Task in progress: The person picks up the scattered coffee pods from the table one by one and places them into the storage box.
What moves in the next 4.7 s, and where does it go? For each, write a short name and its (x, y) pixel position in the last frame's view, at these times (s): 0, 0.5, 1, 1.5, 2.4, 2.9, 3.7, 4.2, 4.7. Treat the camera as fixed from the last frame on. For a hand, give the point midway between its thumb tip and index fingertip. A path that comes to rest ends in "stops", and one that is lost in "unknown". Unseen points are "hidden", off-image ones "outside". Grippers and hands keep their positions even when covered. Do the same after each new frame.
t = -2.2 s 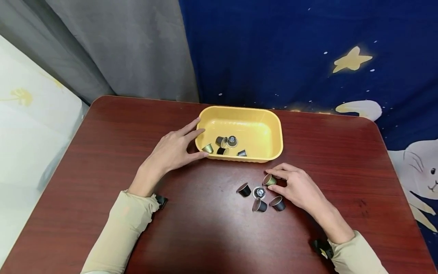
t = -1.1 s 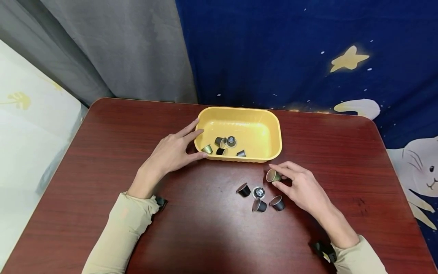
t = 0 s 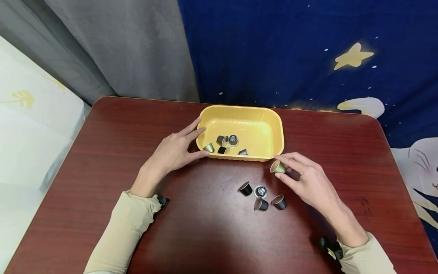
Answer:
green coffee pod: (278, 167) (278, 159) (278, 155) (276, 149) (270, 139) (266, 138) (263, 135) (255, 136) (254, 136)
right hand: (272, 167) (272, 159) (271, 156) (270, 148) (263, 138) (259, 137) (254, 135) (247, 135) (246, 135)

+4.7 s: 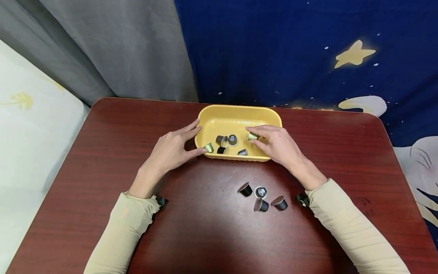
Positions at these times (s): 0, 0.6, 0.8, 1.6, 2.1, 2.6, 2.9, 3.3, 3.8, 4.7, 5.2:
right hand: (245, 135) (245, 136) (245, 136) (246, 139) (249, 146) (254, 151) (256, 155) (263, 164) (266, 171) (273, 183) (275, 193)

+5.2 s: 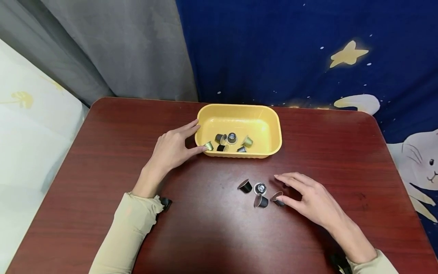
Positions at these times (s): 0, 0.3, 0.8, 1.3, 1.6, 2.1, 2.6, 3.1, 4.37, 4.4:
dark coffee pod: (278, 199) (279, 198) (280, 196) (280, 195) (280, 192) (280, 187) (280, 183) (280, 178) (275, 160) (275, 159)
right hand: (273, 189) (273, 193) (273, 196) (273, 195) (272, 192) (272, 186) (273, 183) (273, 176) (269, 159) (268, 159)

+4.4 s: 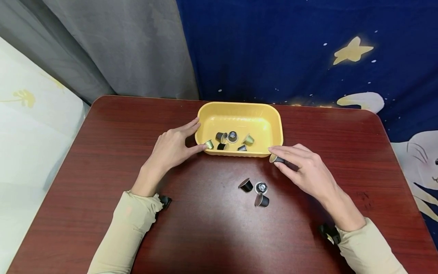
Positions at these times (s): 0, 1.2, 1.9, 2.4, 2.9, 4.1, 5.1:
dark coffee pod: (276, 158) (256, 148) stops
right hand: (269, 158) (264, 144) (262, 144) (262, 150) (262, 158) (264, 183) (257, 203)

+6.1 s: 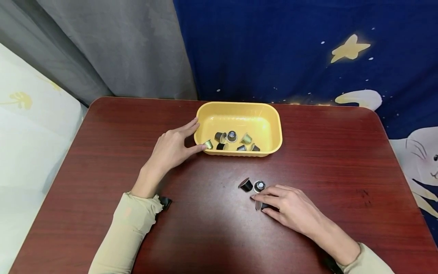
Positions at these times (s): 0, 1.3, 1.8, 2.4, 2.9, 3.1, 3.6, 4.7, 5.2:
dark coffee pod: (262, 205) (264, 198) (267, 193) (270, 181) (269, 172) (270, 169) (271, 159) (271, 144) (269, 138)
right hand: (254, 205) (256, 196) (259, 191) (262, 180) (261, 172) (263, 168) (265, 160) (264, 145) (261, 138)

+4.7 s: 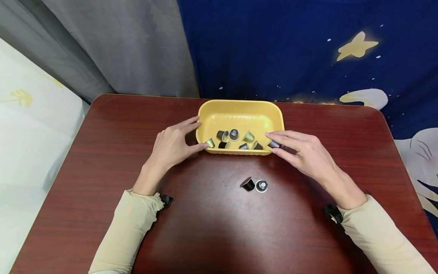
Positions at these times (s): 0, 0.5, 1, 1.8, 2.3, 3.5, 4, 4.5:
dark coffee pod: (274, 144) (272, 137) (269, 133) (261, 130) (258, 126) hidden hidden hidden
right hand: (267, 145) (264, 138) (262, 133) (253, 129) (250, 126) (250, 129) (251, 131) (251, 135)

